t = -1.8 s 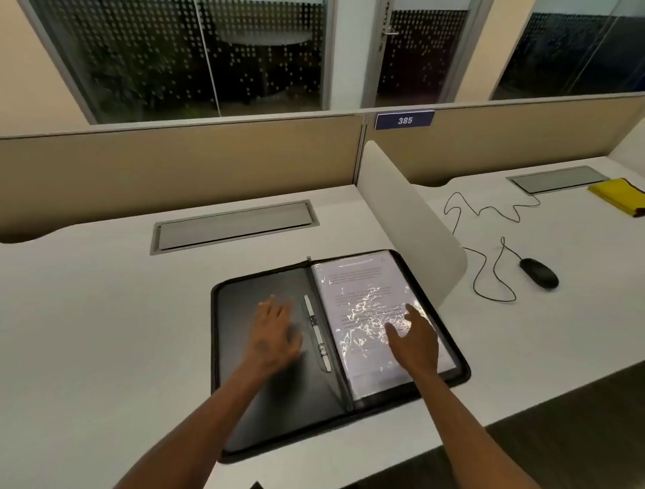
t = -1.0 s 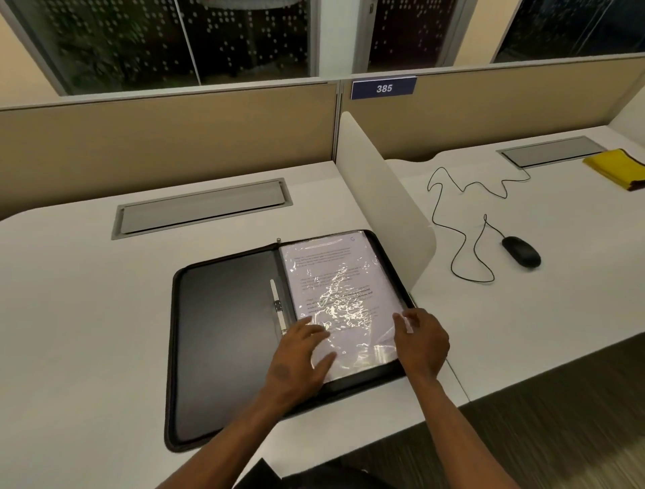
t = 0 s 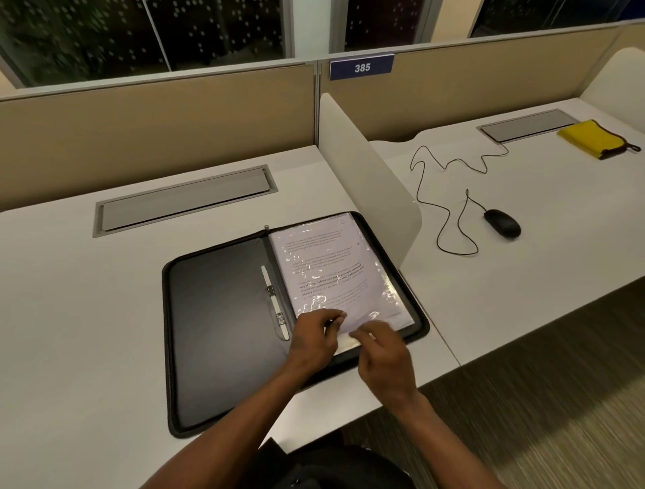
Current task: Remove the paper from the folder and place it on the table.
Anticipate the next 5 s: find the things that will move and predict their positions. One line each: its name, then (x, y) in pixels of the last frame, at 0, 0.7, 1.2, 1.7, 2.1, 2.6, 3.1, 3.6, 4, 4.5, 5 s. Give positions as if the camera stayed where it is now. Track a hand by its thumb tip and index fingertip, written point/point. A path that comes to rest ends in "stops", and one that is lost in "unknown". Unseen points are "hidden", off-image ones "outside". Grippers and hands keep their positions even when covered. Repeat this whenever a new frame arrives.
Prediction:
printed paper sheet: (335, 277) (330, 286) (340, 345) (329, 378) (336, 429) (344, 466) (207, 366) (69, 372) stops
clear plastic sleeve: (335, 277) (329, 281) (327, 282) (327, 282) (327, 282) (327, 282) (327, 282) (327, 282) (327, 282) (326, 280) (268, 278)
left hand: (341, 318)/(344, 312) (332, 327)/(334, 319) (311, 367)/(299, 348) (327, 387)/(306, 360) (347, 446)/(338, 410) (296, 438)/(311, 432) (133, 377)/(140, 360) outside (14, 407)/outside (134, 390)/(119, 365) (233, 328)/(227, 310)
right hand: (366, 336)/(359, 320) (364, 354)/(359, 344) (369, 422)/(367, 401) (332, 471)/(339, 441) (364, 427)/(392, 394) outside/(395, 459) (226, 383)/(235, 358) (115, 369)/(115, 352) (108, 362)/(118, 347) (335, 319)/(365, 298) (284, 323)/(289, 291)

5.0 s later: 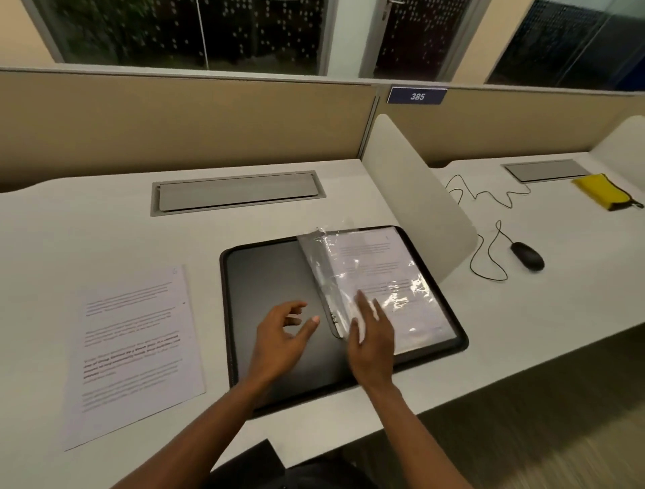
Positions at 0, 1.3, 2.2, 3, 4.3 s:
printed paper sheet: (385, 285) (383, 281) (388, 278) (383, 290) (403, 360)
clear plastic sleeve: (338, 277) (288, 310) stops
left hand: (317, 318)/(307, 301) (409, 340)/(396, 315) (400, 323)/(398, 317) (395, 335)/(395, 321) (404, 414)/(398, 390)
right hand: (353, 320)/(361, 292) (415, 308)/(425, 294) (403, 360)/(396, 323) (408, 352)/(411, 347) (455, 415)/(461, 408)

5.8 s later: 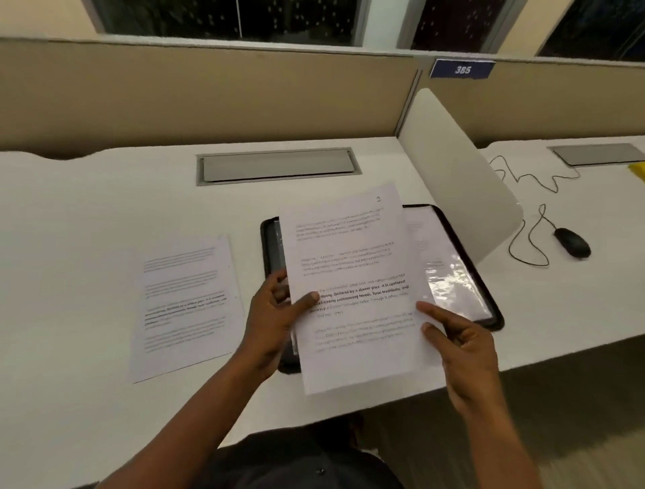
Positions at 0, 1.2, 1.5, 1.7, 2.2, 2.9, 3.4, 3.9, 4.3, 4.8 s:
printed paper sheet: (358, 290) (190, 306) (188, 305) stops
clear plastic sleeve: (443, 262) (443, 262) (443, 262) (443, 262) (443, 262) (383, 256) (327, 277) stops
left hand: (317, 299)/(301, 270) (151, 331)/(127, 304) (145, 331)/(121, 301) (143, 326)/(123, 295) (177, 316)/(157, 287) (344, 280)/(327, 262) (301, 308)/(276, 276) (414, 316)/(408, 294) (436, 312)/(437, 304) (434, 307)/(435, 306)
right hand: (422, 328)/(419, 309) (233, 327)/(242, 296) (231, 326)/(240, 301) (230, 323)/(237, 300) (341, 289)/(364, 271) (372, 309)/(369, 281) (422, 304)/(438, 285) (442, 300)/(466, 278) (462, 293)/(504, 274) (474, 309)/(500, 291)

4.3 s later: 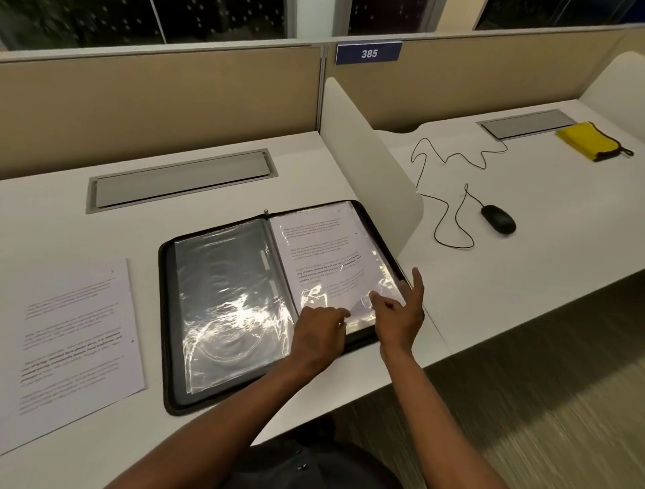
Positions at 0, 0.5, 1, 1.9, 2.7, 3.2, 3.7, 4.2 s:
printed paper sheet: (331, 264) (331, 264) (334, 266) (348, 339) (354, 385) (397, 453) (201, 340) (77, 336)
left hand: (345, 321)/(348, 312) (341, 317)/(342, 315) (339, 317)/(339, 313) (336, 374)/(314, 346) (327, 388)/(319, 393) (324, 445)/(324, 436) (131, 370)/(129, 359) (13, 363)/outside
right hand: (371, 296)/(412, 270) (381, 313)/(406, 290) (359, 339)/(349, 307) (369, 413)/(373, 399) (408, 423)/(412, 399) outside/(453, 466) (249, 381)/(255, 358) (126, 349)/(140, 338)

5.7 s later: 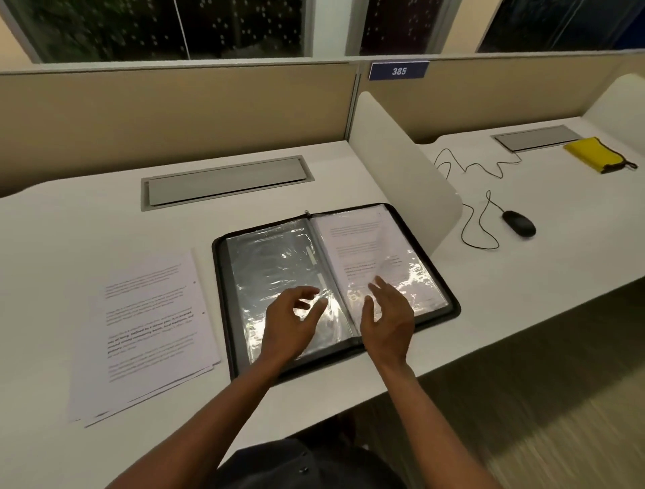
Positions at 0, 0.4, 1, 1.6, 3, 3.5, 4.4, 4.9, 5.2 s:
printed paper sheet: (375, 262) (375, 262) (375, 262) (375, 262) (378, 269) (397, 307) (419, 359) (471, 397) (442, 371)
clear plastic sleeve: (365, 264) (289, 277) (283, 290) stops
left hand: (326, 298)/(318, 288) (295, 298)/(272, 267) (341, 310)/(334, 285) (398, 295)/(398, 286) (388, 298)/(385, 288) (398, 390)/(403, 355) (406, 380)/(392, 348) (417, 392)/(400, 366) (374, 362)/(370, 330)
right hand: (370, 298)/(373, 284) (338, 324)/(338, 311) (405, 293)/(428, 268) (411, 288)/(455, 257) (410, 322)/(410, 320) (431, 374)/(432, 361) (468, 380)/(470, 373) (542, 428)/(539, 415) (512, 431)/(521, 396)

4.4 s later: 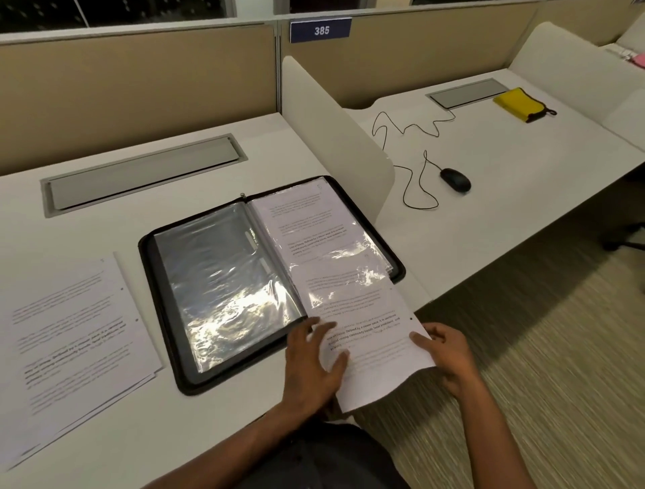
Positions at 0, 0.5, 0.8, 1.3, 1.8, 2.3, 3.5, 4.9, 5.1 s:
printed paper sheet: (363, 328) (407, 355) (372, 338) (152, 294) (83, 338) (75, 344) stops
clear plastic sleeve: (317, 240) (317, 240) (317, 240) (317, 240) (317, 240) (317, 240) (226, 282) (235, 280) (235, 280)
left hand: (350, 351)/(336, 322) (360, 361)/(346, 338) (310, 342)/(304, 311) (97, 346)/(85, 322) (36, 391)/(22, 372) (80, 379)/(51, 363) (196, 309)/(166, 281) (333, 270)/(337, 267) (327, 267)/(330, 263)
right hand: (412, 338)/(414, 331) (467, 373)/(465, 361) (427, 389)/(440, 351) (196, 311)/(204, 301) (131, 342)/(141, 325) (288, 293)/(314, 272) (354, 278)/(371, 258) (375, 271)/(367, 258) (363, 289)/(337, 262)

